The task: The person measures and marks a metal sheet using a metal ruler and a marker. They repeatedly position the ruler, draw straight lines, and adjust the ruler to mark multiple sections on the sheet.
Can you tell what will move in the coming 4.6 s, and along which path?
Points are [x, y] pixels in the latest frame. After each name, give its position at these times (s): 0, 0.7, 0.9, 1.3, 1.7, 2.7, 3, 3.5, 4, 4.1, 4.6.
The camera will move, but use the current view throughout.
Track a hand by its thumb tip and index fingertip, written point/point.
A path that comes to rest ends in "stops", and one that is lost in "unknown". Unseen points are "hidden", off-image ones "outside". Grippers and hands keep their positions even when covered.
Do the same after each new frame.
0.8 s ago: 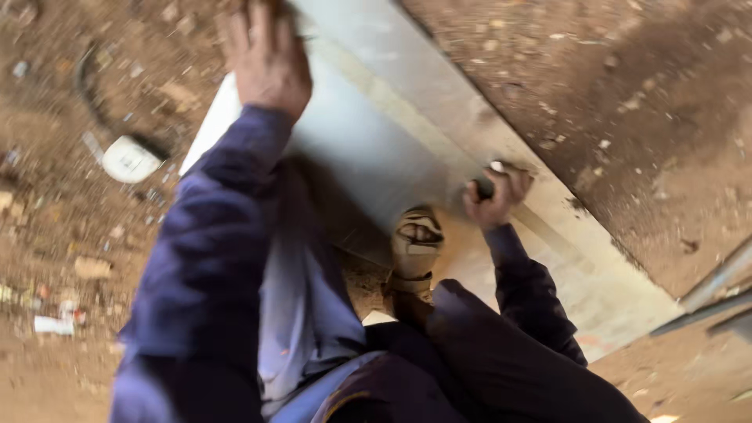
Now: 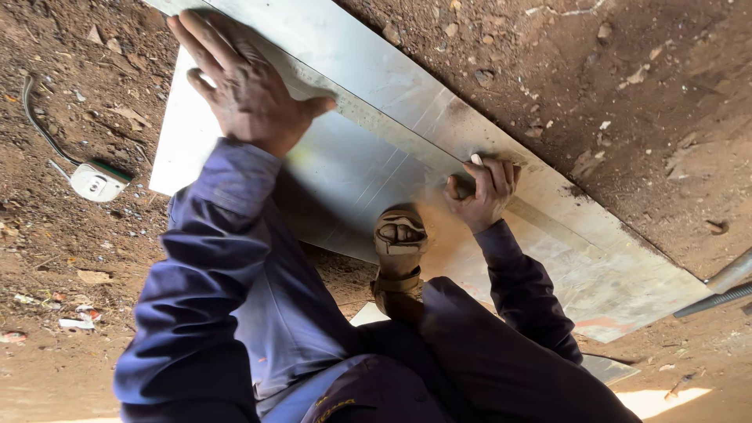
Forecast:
long metal ruler: [414, 143] [344, 107] [336, 105] [344, 106] [351, 111] [363, 120] [379, 134] [403, 193] [436, 217] [434, 217] [428, 187]
white chalk marker: [477, 160] [385, 62] [271, 3] outside outside [439, 142] [461, 120] [422, 180] [356, 167] [338, 142] [356, 86]
left hand: [336, 100]/[207, 15] [351, 109]/[239, 26] [351, 104]/[249, 24] [356, 103]/[264, 25] [333, 83]/[264, 35] [349, 102]/[242, 35] [353, 107]/[234, 26] [333, 133]/[235, 68] [148, 129]/[111, 104] [126, 152]/[103, 125] [97, 142]/[115, 137]
right hand: [452, 174]/[467, 166] [387, 75]/[384, 58] [276, 8]/outside outside [238, 5]/outside [450, 149]/[441, 139] [458, 129]/[460, 118] [422, 183]/[421, 170] [360, 167]/[358, 166] [342, 159]/[339, 148] [358, 116]/[356, 91]

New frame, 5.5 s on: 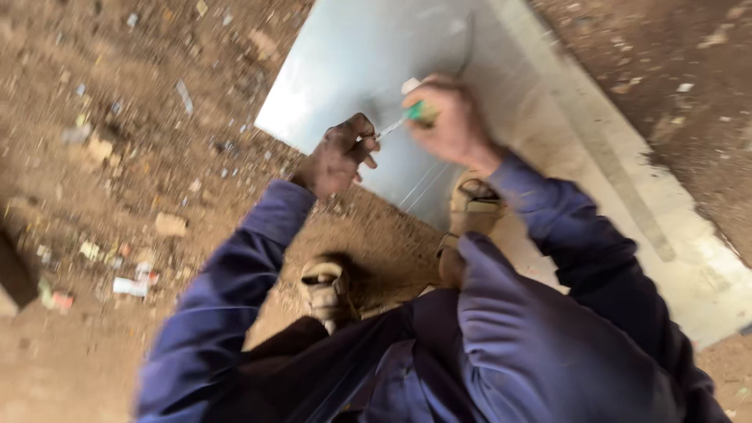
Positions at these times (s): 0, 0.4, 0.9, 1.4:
left hand: [366, 145]/[366, 143] [309, 200]/[306, 181] [288, 175]/[283, 177] [299, 177]/[291, 179]
right hand: [407, 117]/[411, 104] [416, 120]/[426, 109] unknown

